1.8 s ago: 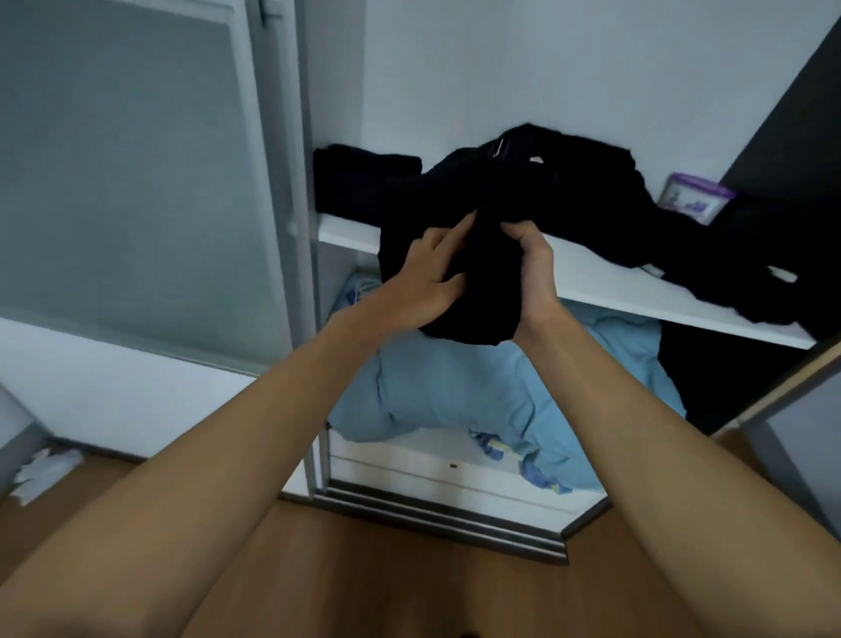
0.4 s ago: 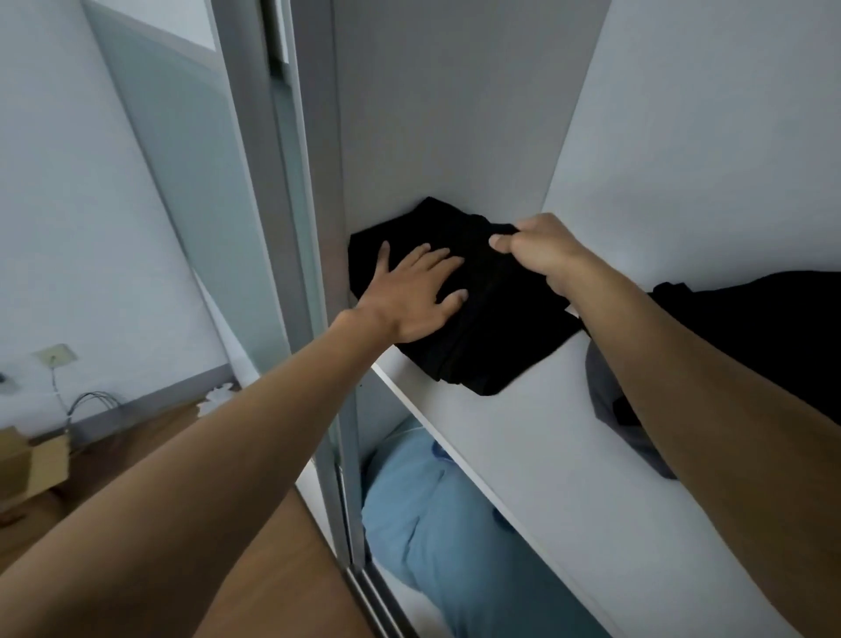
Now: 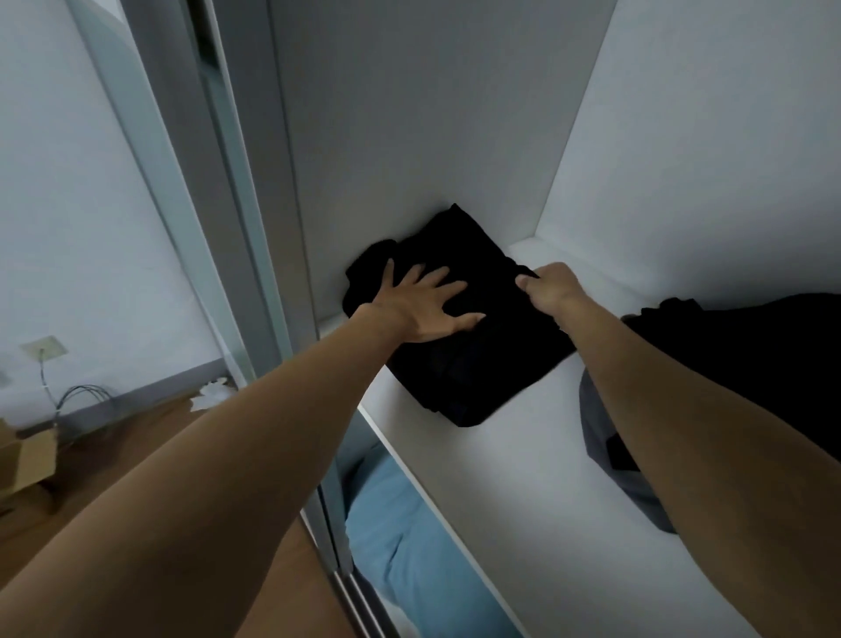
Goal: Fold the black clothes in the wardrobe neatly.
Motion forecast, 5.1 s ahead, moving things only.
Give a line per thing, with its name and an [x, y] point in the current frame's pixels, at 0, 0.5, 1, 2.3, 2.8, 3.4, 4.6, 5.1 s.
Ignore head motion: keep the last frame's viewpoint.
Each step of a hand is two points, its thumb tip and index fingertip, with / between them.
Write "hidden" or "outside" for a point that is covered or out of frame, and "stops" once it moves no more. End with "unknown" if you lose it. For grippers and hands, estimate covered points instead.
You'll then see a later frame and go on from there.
folded black garment: [470, 322] [447, 299] stops
black T-shirt with neck label: [749, 362] [749, 362] [749, 362] outside outside outside outside outside
left hand: [479, 313]/[462, 279] [539, 313]/[559, 289] [698, 439]/[737, 412] outside outside outside outside outside
right hand: [518, 279]/[526, 298] [660, 322]/[646, 311] outside outside outside outside outside unknown

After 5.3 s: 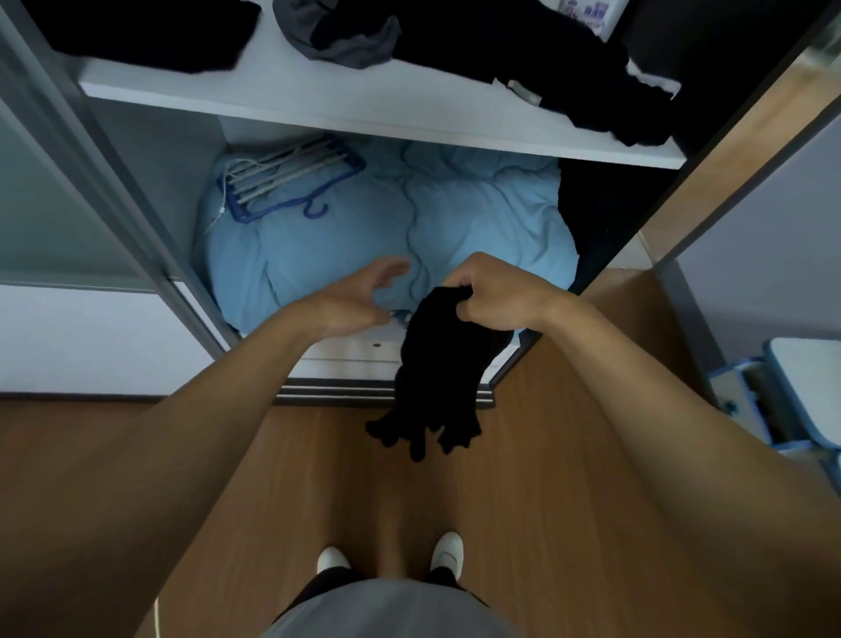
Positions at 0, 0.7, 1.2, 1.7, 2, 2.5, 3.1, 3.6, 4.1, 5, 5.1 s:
black T-shirt with neck label: [440, 368] [435, 376] [421, 350] [421, 351] [449, 366] [447, 367] [427, 361] [424, 381] [427, 400] [400, 375] [397, 380]
left hand: [381, 320]/[406, 272] [413, 303]/[393, 319] [367, 283]/[372, 292] [343, 244]/[331, 249] [360, 319]/[335, 312] [399, 299]/[380, 326] [330, 254]/[317, 283] [366, 309]/[371, 327] [425, 306]/[437, 316] [422, 300]/[422, 303] [420, 298]/[420, 303]
right hand: [467, 308]/[448, 327] [499, 308]/[476, 305] [473, 304]/[486, 324] [492, 317]/[505, 318] [532, 267]/[549, 274] [518, 286]/[512, 312] [471, 311]/[515, 342] [501, 301]/[496, 320] [441, 325]/[429, 344] [432, 313]/[431, 292] [427, 304]/[433, 292]

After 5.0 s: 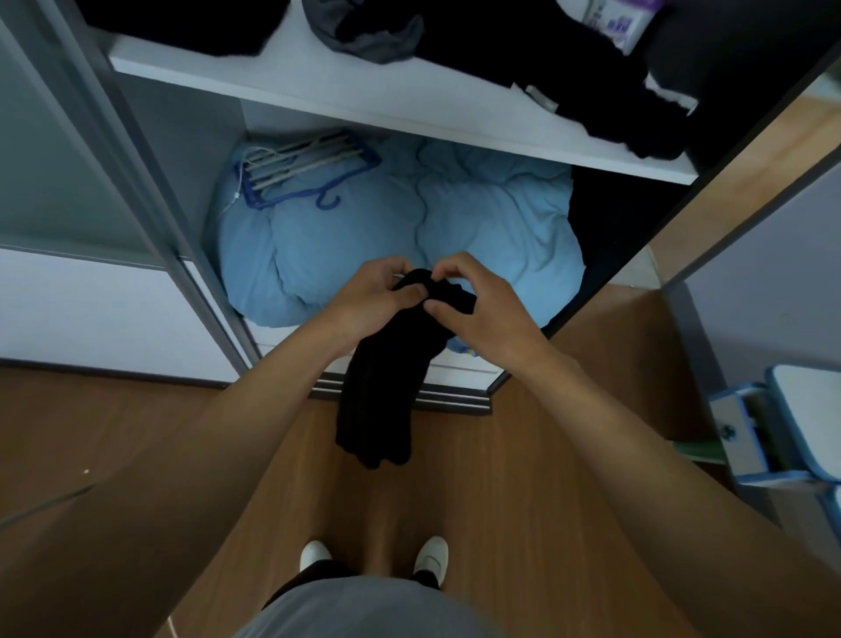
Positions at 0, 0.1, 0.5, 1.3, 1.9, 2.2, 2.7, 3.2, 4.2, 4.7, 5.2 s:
black T-shirt with neck label: [394, 362] [391, 366] [399, 389] [427, 339] [385, 364] [383, 352] [422, 367] [418, 371] [392, 394] [374, 386] [410, 416]
left hand: [422, 290]/[422, 293] [421, 288]/[419, 292] [418, 282]/[413, 273] [405, 315]/[392, 325] [393, 287]/[387, 300] [374, 287]/[372, 301] [374, 324]/[373, 332] [361, 375]/[362, 379] [283, 369]/[307, 370] [281, 355]/[301, 353] [293, 363]/[320, 358]
right hand: [431, 303]/[432, 283] [427, 293]/[433, 283] [421, 295]/[429, 288] [438, 254]/[442, 254] [467, 311]/[454, 319] [457, 302]/[422, 310] [414, 294]/[443, 314] [423, 284]/[419, 292] [467, 341]/[432, 323] [439, 347]/[431, 362] [412, 377]/[410, 383]

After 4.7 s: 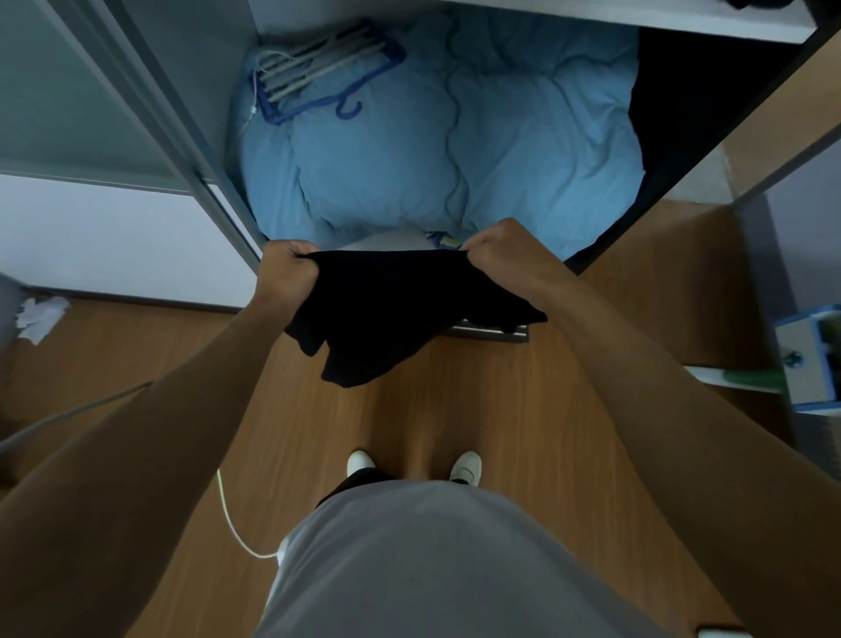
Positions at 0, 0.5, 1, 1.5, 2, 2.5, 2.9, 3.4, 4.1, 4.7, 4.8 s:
black T-shirt with neck label: [401, 303] [438, 333] [434, 335] [439, 307] [440, 287] [421, 297] [421, 295] [430, 291] [447, 285] [427, 323] [429, 308]
left hand: [306, 272]/[326, 271] [318, 281]/[345, 275] [374, 262]/[387, 267] [375, 244]/[386, 241] [340, 324]/[339, 324] [319, 262]/[334, 259] [363, 269]/[367, 278] [387, 272]/[399, 288] [415, 280]/[417, 297] [380, 228]/[401, 251] [370, 231]/[391, 250]
right hand: [469, 258]/[460, 275] [439, 290]/[437, 296] [420, 291]/[421, 300] [420, 253]/[428, 267] [461, 209]/[465, 224] [441, 238]/[432, 243] [420, 219]/[406, 216] [411, 198]/[397, 208] [423, 192]/[421, 208] [461, 267]/[460, 267] [480, 252]/[477, 251]

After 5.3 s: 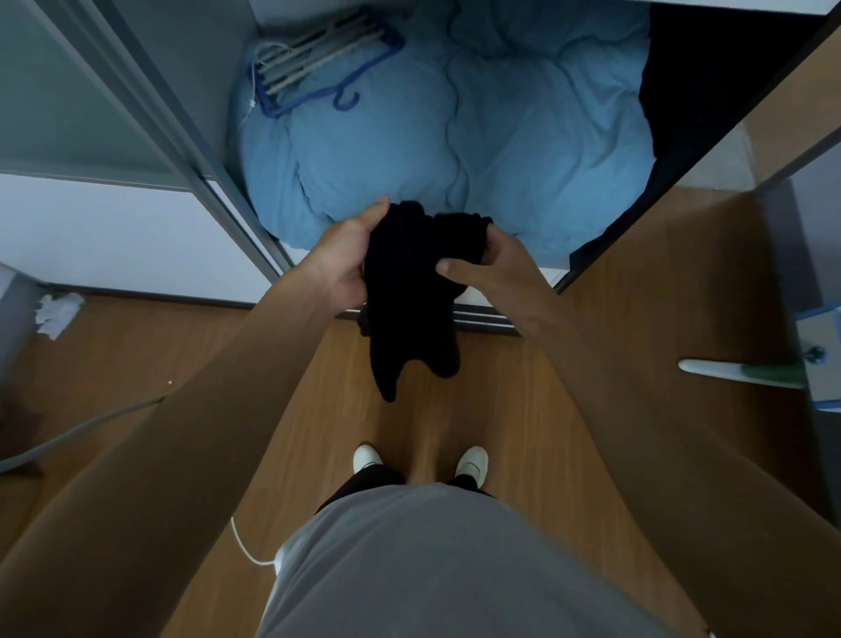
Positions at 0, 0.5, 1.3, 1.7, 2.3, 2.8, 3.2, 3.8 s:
black T-shirt with neck label: [418, 289] [435, 325] [448, 318] [460, 275] [462, 293] [444, 307] [426, 323] [427, 329]
left hand: [389, 196]/[412, 219] [413, 254]/[420, 261] [404, 236]/[410, 244] [396, 206]/[401, 223] [378, 236]/[406, 211] [360, 252]/[385, 227] [372, 288]/[384, 272] [346, 292]/[365, 279]
right hand: [435, 265]/[444, 239] [458, 234]/[458, 230] [463, 238]/[469, 238] [549, 213]/[554, 194] [553, 233]/[533, 226] [541, 266]/[522, 258] [494, 279]/[497, 270] [484, 302]/[508, 306]

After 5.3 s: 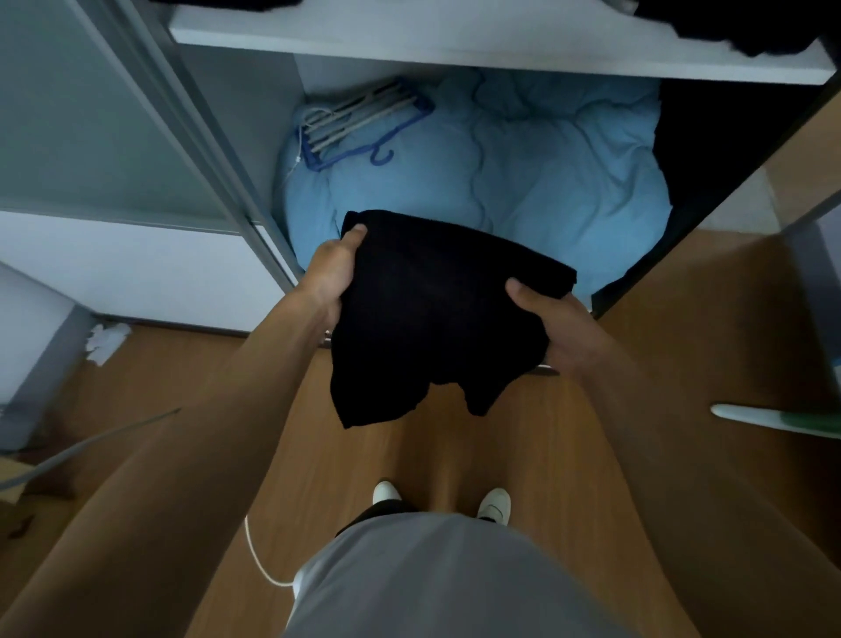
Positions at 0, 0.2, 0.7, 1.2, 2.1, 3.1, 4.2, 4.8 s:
black T-shirt with neck label: [440, 309] [412, 303] [355, 347] [299, 283] outside outside outside outside
left hand: [365, 222]/[384, 241] [330, 222]/[359, 249] [316, 296]/[331, 302] [235, 217]/[239, 212] outside outside outside outside
right hand: [503, 279]/[491, 272] [477, 239]/[442, 255] [396, 296]/[392, 302] [377, 205]/[393, 184] outside outside outside outside

